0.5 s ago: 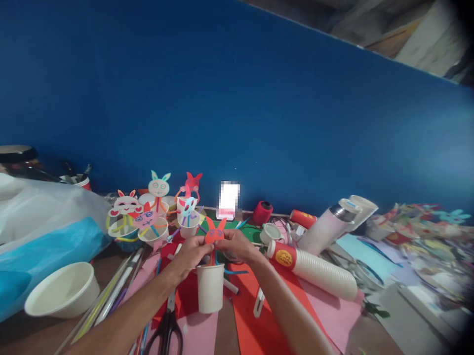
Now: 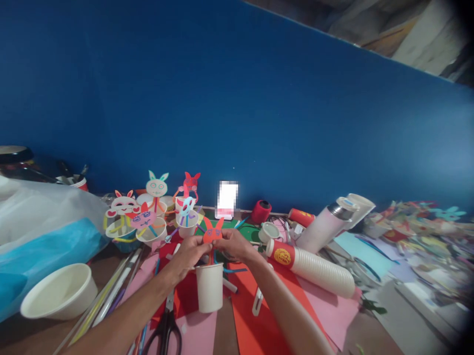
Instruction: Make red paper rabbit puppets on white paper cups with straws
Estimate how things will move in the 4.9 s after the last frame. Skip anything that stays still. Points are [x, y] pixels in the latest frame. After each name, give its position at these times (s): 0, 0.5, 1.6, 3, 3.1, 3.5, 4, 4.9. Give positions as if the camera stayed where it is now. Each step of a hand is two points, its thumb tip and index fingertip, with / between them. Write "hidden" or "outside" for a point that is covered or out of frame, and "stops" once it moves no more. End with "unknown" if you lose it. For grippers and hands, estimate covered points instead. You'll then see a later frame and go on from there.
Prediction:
white paper cup puppet with red rabbit and straws: [210, 274] [208, 276] [227, 257] [234, 257] [231, 260] [227, 258] [226, 255] [216, 267]
left hand: [213, 245]/[214, 249] [216, 246]/[213, 253] [203, 252]/[210, 251] [206, 240]/[213, 241] [205, 236]/[210, 239] [215, 243]/[217, 244] [212, 234]/[218, 240] [213, 236]/[214, 244]
right hand: [214, 243]/[215, 246] [219, 239]/[224, 245] [233, 229]/[232, 230] [238, 233]/[238, 233] [235, 234]/[236, 235] [233, 235]/[238, 237] [233, 232]/[237, 234] [222, 240]/[225, 243]

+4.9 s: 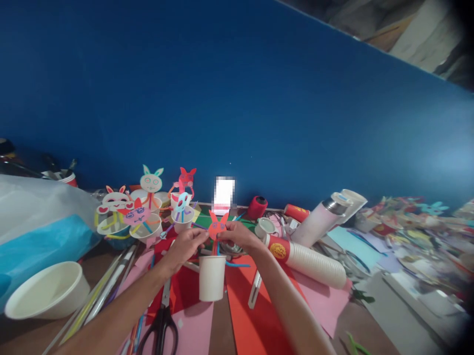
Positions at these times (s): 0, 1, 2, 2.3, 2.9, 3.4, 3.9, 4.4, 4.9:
white paper cup puppet with red rabbit and straws: [213, 263] [206, 273] [205, 271] [205, 270] [206, 269] [224, 254] [222, 252] [221, 235] [218, 237]
left hand: [209, 232]/[210, 240] [209, 240]/[207, 246] [208, 240]/[207, 245] [207, 242]/[206, 247] [208, 240]/[207, 246] [206, 229]/[208, 234] [213, 233]/[212, 232] [213, 235]/[215, 234] [216, 241]/[220, 235]
right hand: [218, 236]/[221, 239] [211, 241]/[214, 244] [211, 244]/[212, 245] [212, 242]/[212, 243] [211, 241]/[212, 242] [229, 231]/[233, 233] [229, 228]/[231, 228] [236, 215]/[238, 219] [233, 216]/[234, 218]

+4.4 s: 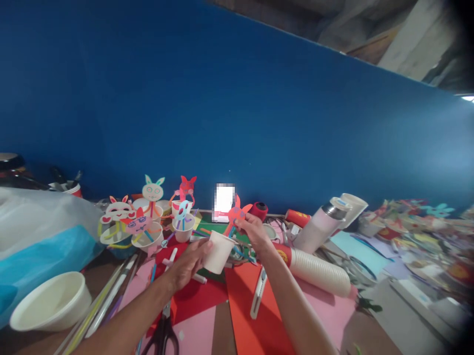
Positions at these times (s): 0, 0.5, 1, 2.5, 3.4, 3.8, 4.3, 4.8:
white paper cup puppet with red rabbit and straws: [221, 243] [218, 245] [217, 245] [210, 235] stops
left hand: [213, 243]/[216, 242] [216, 249]/[220, 243] [214, 248]/[218, 242] [205, 242]/[208, 234] [206, 242]/[211, 232] stops
right hand: [236, 222]/[239, 226] [233, 224]/[234, 225] [234, 221]/[233, 226] [240, 215]/[236, 218] [234, 225]/[229, 224] [224, 255]/[226, 258] [215, 289]/[219, 288] [227, 250]/[219, 237]

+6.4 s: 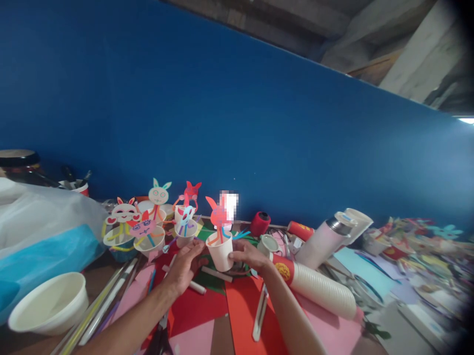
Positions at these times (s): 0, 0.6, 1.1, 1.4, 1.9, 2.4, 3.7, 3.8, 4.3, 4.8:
left hand: [204, 245]/[203, 246] [205, 245]/[207, 244] [207, 248]/[210, 245] [207, 248]/[209, 247] [206, 250]/[210, 247] [205, 252]/[205, 251] [208, 247]/[209, 246] [208, 247]/[210, 245] [215, 252]/[218, 239] [215, 253]/[217, 237]

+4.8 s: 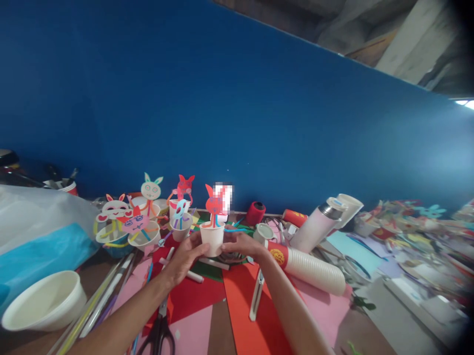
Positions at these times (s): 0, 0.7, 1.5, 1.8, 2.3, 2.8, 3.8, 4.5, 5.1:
right hand: [223, 248]/[217, 238] [231, 231]/[228, 232] [279, 199]/[272, 203] [283, 194]/[276, 199] [270, 190]/[265, 196] [250, 225]/[249, 233] [214, 279]/[220, 278] [205, 287]/[210, 287] [194, 312]/[206, 306]

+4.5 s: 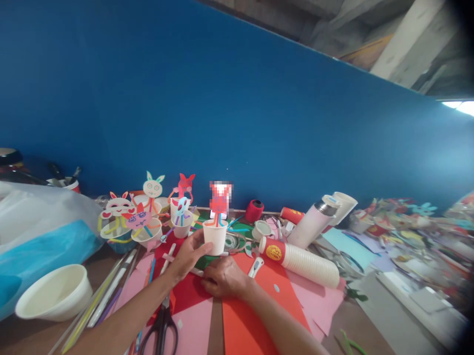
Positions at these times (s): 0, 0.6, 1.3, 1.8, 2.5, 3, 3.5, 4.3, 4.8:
white paper cup puppet with red rabbit and straws: [215, 230] [215, 230] [212, 228] [211, 224] [224, 231] [221, 234] [222, 233] [222, 231] [234, 220]
left hand: [212, 244]/[214, 228] [214, 246]/[212, 228] [211, 240]/[214, 226] [212, 239]/[211, 223] [206, 235]/[209, 226] [207, 236]/[204, 237] [206, 235]/[203, 238] [205, 232]/[207, 229] [207, 234]/[210, 233]
right hand: [205, 280]/[210, 280] [195, 303]/[207, 298] [197, 298]/[207, 297] [232, 240]/[225, 236] [227, 244]/[222, 233] [226, 248]/[219, 235] [227, 247]/[221, 236] [227, 246]/[224, 229] [235, 233]/[232, 225]

